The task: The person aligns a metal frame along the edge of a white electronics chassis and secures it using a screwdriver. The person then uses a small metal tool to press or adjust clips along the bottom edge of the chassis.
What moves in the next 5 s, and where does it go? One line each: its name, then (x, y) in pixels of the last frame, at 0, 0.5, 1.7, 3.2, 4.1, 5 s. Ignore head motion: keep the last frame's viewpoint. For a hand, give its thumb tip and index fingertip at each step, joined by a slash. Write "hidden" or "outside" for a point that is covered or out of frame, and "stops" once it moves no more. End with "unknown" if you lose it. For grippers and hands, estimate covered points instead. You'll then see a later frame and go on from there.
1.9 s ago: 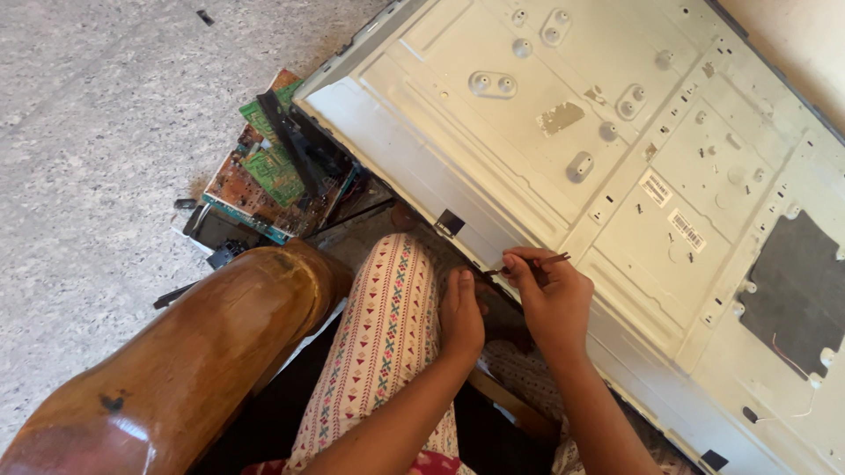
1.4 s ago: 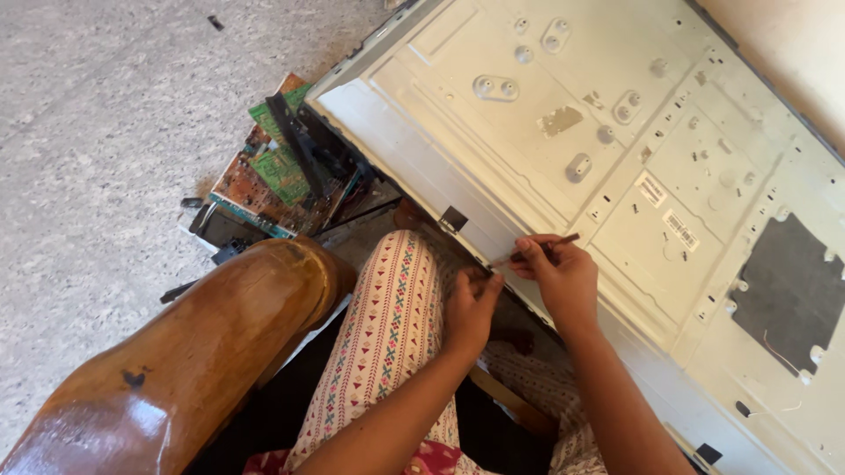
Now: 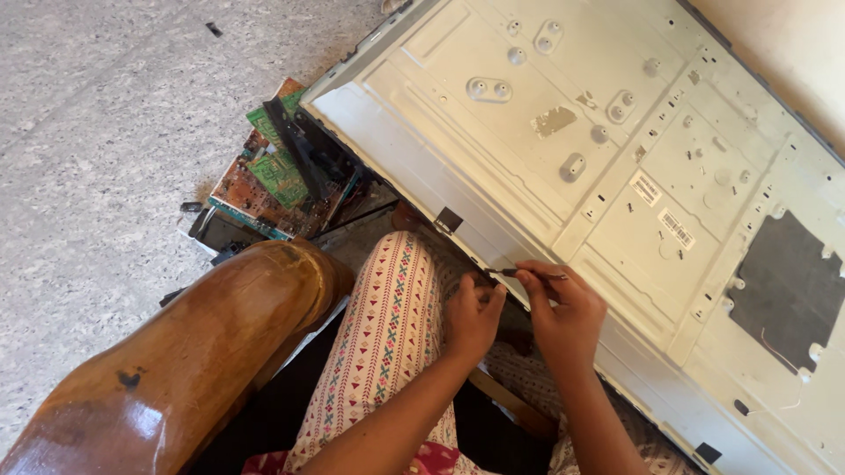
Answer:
small red-handled screwdriver: (528, 274) (535, 246) (609, 371) hidden hidden hidden
left hand: (504, 288)/(482, 278) (503, 291)/(481, 279) (476, 335)/(464, 324) (481, 327)/(481, 325) (485, 326)/(486, 330) (517, 309)/(508, 321)
right hand: (524, 270)/(525, 263) (526, 240)/(530, 240) (607, 389)/(579, 373) (526, 381)/(497, 336) (510, 376)/(491, 324) (527, 315)/(511, 293)

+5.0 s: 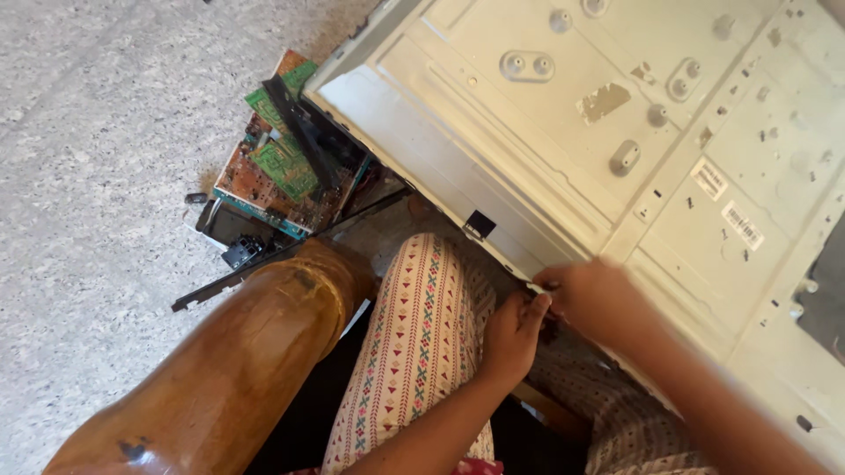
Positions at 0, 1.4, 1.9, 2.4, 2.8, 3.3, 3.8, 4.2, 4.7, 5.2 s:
left hand: (545, 301)/(533, 312) (554, 284)/(544, 300) (559, 282)/(550, 293) (559, 286)/(552, 296) (563, 292)/(553, 285) (558, 280)/(547, 277) (545, 265)/(536, 255) (529, 265)/(522, 252) (528, 268)/(524, 251) (521, 252)/(517, 230)
right hand: (557, 311)/(539, 287) (624, 265)/(608, 252) (557, 274)/(536, 250) (557, 276)/(536, 249) (508, 259)/(509, 263) (537, 239)/(537, 235) (532, 250)/(530, 247) (497, 274)/(497, 269) (509, 269)/(514, 253) (486, 240)/(487, 241)

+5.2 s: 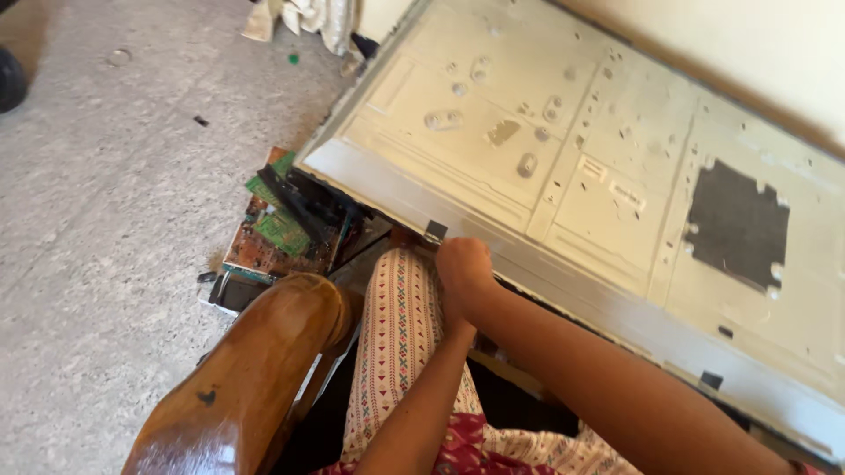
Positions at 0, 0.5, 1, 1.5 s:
left hand: (482, 264)/(476, 249) (473, 263)/(469, 261) (482, 265)/(470, 261) (441, 281)/(431, 270)
right hand: (452, 261)/(454, 263) (448, 268)/(451, 268) (467, 246)/(469, 240) (488, 277)/(482, 272)

